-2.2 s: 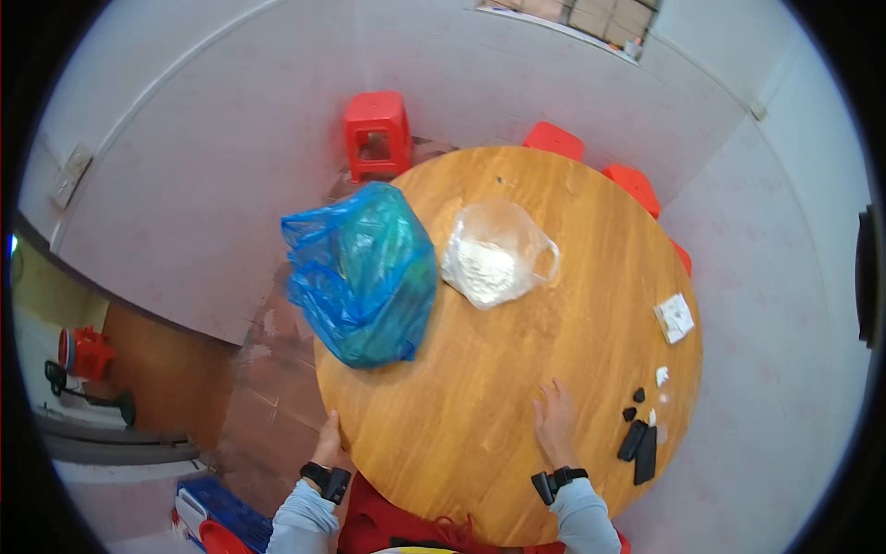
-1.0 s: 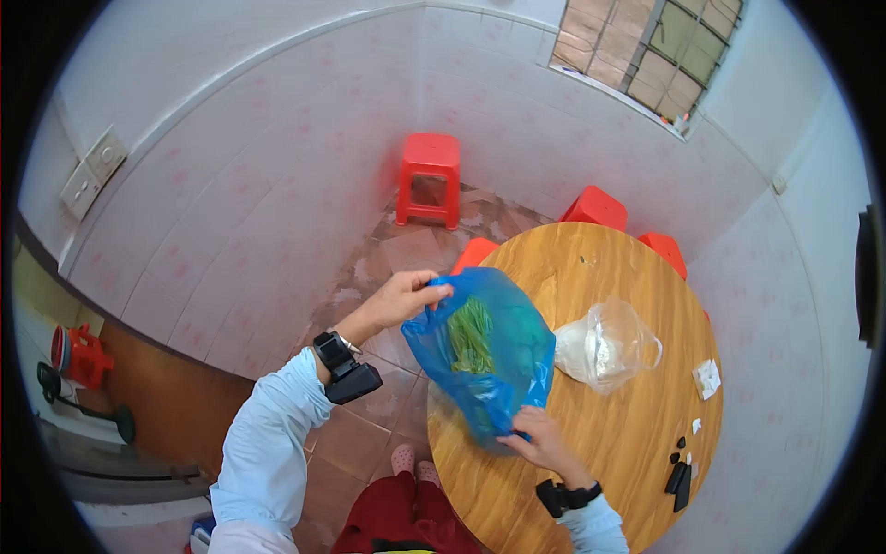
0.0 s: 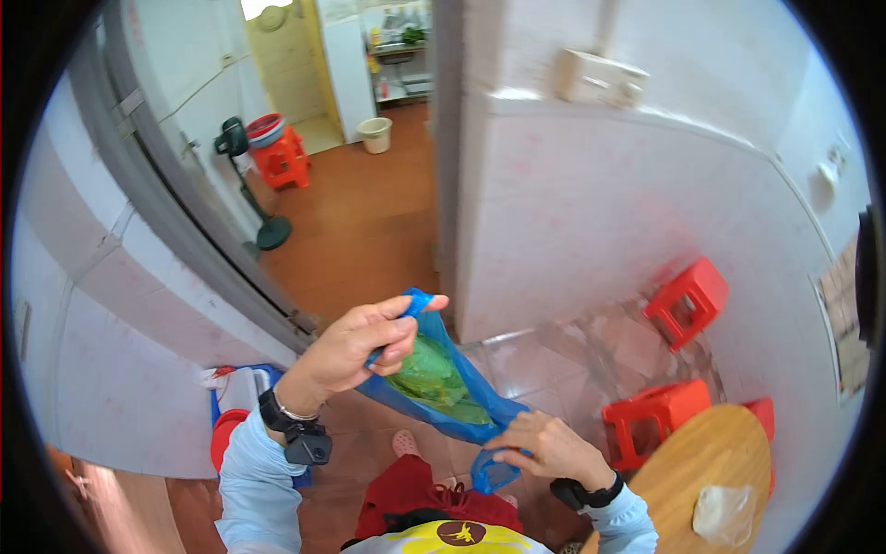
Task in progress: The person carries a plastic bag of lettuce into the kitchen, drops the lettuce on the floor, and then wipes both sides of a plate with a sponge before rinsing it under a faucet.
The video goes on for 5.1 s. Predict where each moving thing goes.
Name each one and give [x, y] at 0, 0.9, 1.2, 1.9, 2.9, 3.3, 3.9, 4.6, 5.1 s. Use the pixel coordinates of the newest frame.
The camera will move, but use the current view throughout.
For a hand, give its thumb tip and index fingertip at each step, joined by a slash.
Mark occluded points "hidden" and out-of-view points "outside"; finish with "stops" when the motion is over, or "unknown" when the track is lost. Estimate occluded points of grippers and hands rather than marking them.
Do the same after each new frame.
blue plastic bag: [450, 388] [331, 192] [318, 125] [346, 82] [376, 54] [380, 52] [355, 77] [314, 120] [310, 146]
yellow plastic lettuce bag: [435, 377] [319, 218] [337, 192] [356, 113] [376, 94] [378, 74] [375, 57] [350, 125] [350, 140]
lettuce leaves: [435, 379] [315, 212] [332, 186] [352, 104] [375, 89] [377, 68] [374, 47] [341, 123] [347, 131]
yellow bag of green stalks: hidden hidden hidden hidden hidden hidden hidden [311, 103] [314, 128]
left hand: [409, 322]/[440, 302] [268, 121]/[282, 121] [291, 99]/[303, 101] [328, 62]/[335, 64] [365, 38]/[369, 41] [362, 40]/[365, 42] [349, 61]/[349, 65] [305, 101]/[302, 106] [303, 123]/[301, 130]
right hand: [501, 458]/[495, 446] [327, 206]/[334, 205] [331, 178]/[337, 177] [356, 87]/[358, 96] [382, 83]/[379, 80] [384, 59]/[381, 59] [378, 39]/[373, 39] [350, 110]/[348, 112] [355, 126]/[355, 125]

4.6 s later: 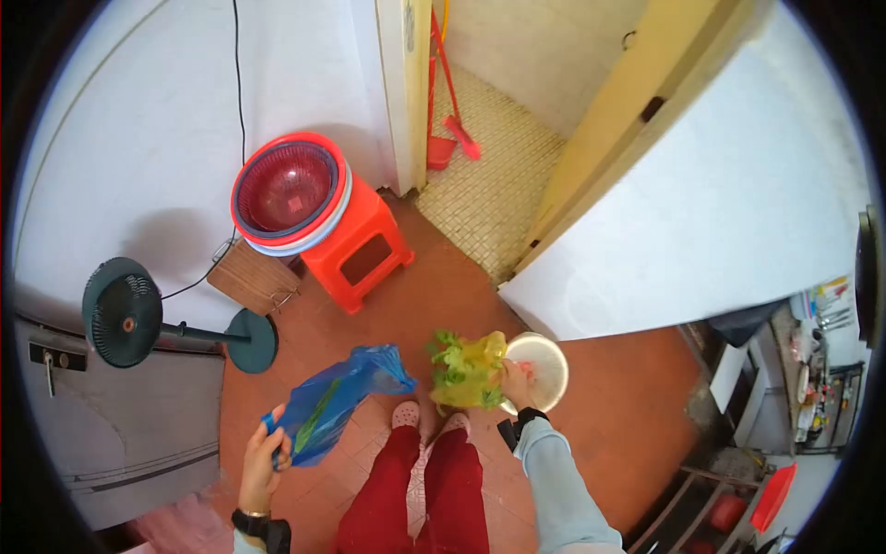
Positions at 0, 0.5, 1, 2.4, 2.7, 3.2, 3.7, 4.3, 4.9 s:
blue plastic bag: [332, 402] [333, 363] [299, 352] [246, 375] [242, 350] [262, 335] [306, 356] [345, 368] [539, 500]
yellow plastic lettuce bag: [473, 371] [482, 332] [518, 336] stops
lettuce leaves: [454, 367] [480, 332] stops
yellow bag of green stalks: [321, 413] [346, 376] [320, 368] [253, 411] hidden hidden hidden hidden [555, 487]
left hand: [278, 431]/[280, 408] [288, 402]/[287, 389] [227, 382]/[234, 366] [157, 348]/[168, 325] [145, 329]/[156, 303] [142, 308]/[158, 279] [173, 285]/[201, 254] [161, 296]/[199, 252] [471, 496]/[500, 384]
right hand: [500, 368]/[497, 361] [501, 349]/[510, 336] [501, 450]/[504, 448] [520, 496]/[522, 492] [521, 510]/[522, 508] [517, 499]/[518, 494] [507, 520]/[508, 516] [496, 527]/[496, 524] [511, 531]/[511, 527]

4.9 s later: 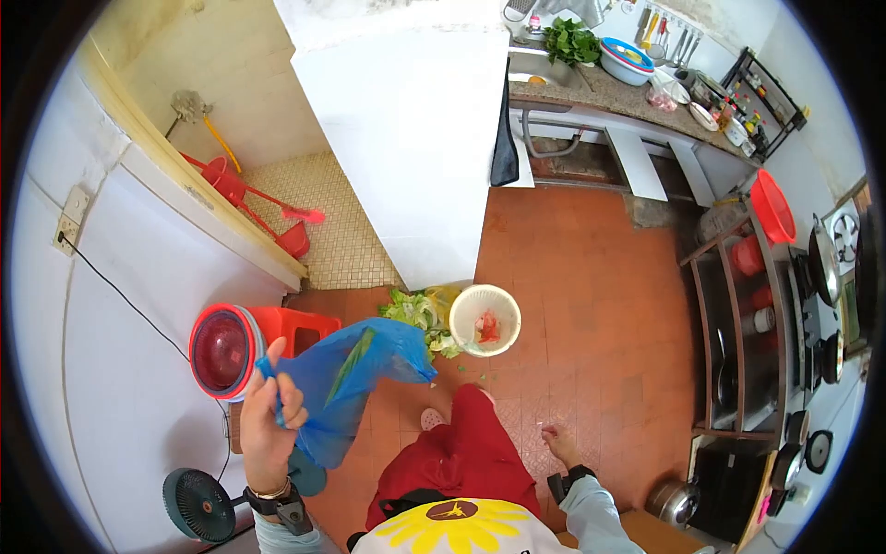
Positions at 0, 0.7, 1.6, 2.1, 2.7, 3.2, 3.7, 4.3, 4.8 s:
blue plastic bag: [343, 379] [689, 235] [751, 146] [748, 111] [710, 65] [661, 61] [627, 58] [544, 88] [549, 37]
yellow bag of green stalks: [346, 368] [606, 259] hidden hidden [654, 116] [630, 82] [648, 107] [658, 96] [598, 100]
left hand: [261, 377]/[270, 342] [716, 173]/[690, 155] [779, 171]/[774, 172] [767, 123]/[763, 121] [694, 42]/[693, 47] [621, 41]/[625, 48] [587, 25]/[593, 29] [481, 29]/[479, 34] outside
right hand: [542, 431]/[543, 429] [666, 287]/[655, 280] [721, 197]/[718, 196] [719, 157]/[715, 156] [686, 93]/[681, 92] [655, 71]/[651, 72] [645, 91]/[641, 91] [680, 81]/[671, 77] [631, 83]/[620, 81]

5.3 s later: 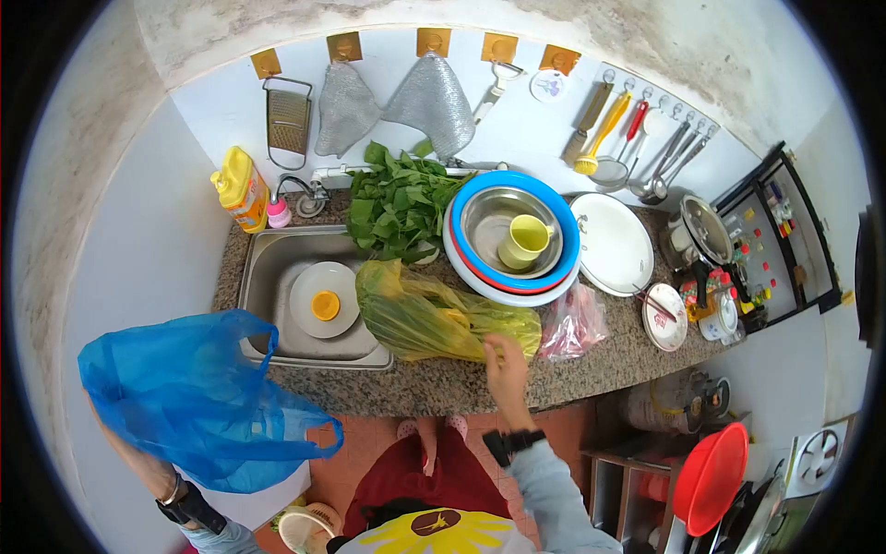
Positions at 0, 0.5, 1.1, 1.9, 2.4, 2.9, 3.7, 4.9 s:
blue plastic bag: [205, 402] [212, 390] [239, 380] [347, 448] [292, 463] [247, 431] [287, 499] [235, 387]
left hand: [128, 402]/[91, 382] [131, 387]/[90, 363] [128, 349]/[135, 320] [343, 538]/[312, 441] [274, 498]/[257, 486] [224, 468]/[211, 458] [227, 520]/[217, 516] [216, 424]/[202, 402]
right hand: [485, 350]/[492, 337] [515, 374]/[522, 363] [511, 339]/[523, 301] [294, 486]/[262, 484] [257, 425]/[251, 420] [204, 365]/[205, 368] [251, 536]/[218, 505] [218, 409]/[202, 400]

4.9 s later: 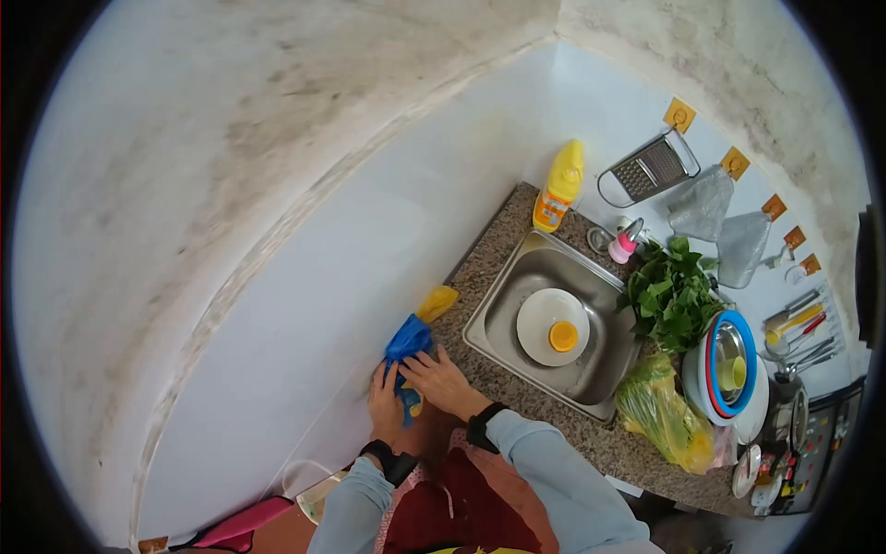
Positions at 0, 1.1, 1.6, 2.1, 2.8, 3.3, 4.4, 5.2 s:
blue plastic bag: [407, 353] [409, 367] [413, 378] [450, 388] stops
left hand: [391, 393]/[394, 364] [404, 351]/[398, 343] [403, 365]/[396, 347] unknown
right hand: [415, 383]/[401, 363] [456, 369]/[455, 356] [624, 453]/[627, 446] unknown

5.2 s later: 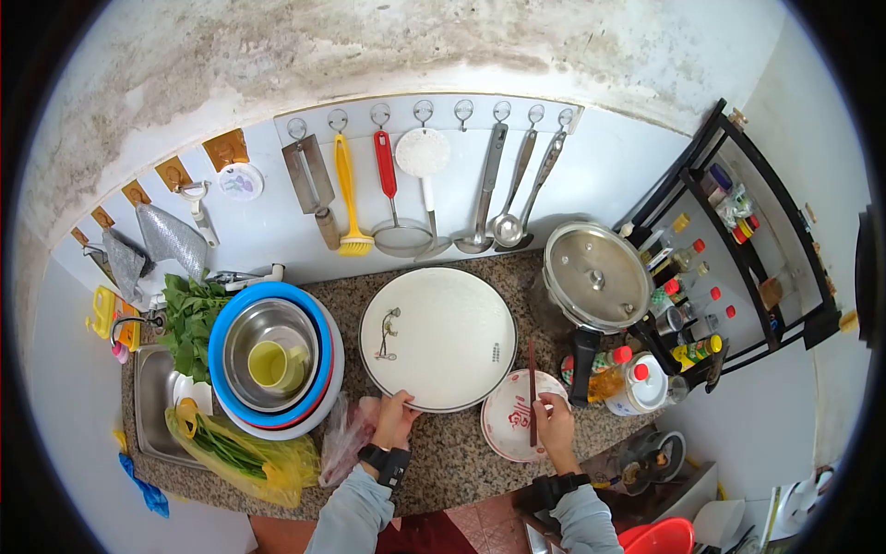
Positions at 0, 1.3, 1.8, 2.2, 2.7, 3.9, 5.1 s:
large white plate with dark rim: [438, 339] [376, 400] [188, 472] [140, 474] [143, 470] [158, 469] [151, 471]
small red-patterned white dish: [525, 415] [508, 434] stops
pair of dark red chopsticks: [533, 396] hidden [519, 417] stops
left hand: [411, 396]/[406, 381] [320, 481]/[323, 452] [175, 525]/[173, 502] [141, 518]/[140, 502] [151, 512]/[152, 502] [161, 507]/[164, 497] [153, 502]/[157, 495]
right hand: [536, 404]/[542, 395] [490, 432]/[493, 404] [242, 513]/[248, 490] [174, 490]/[180, 474] [172, 474]/[179, 462] [188, 489]/[192, 477] unknown

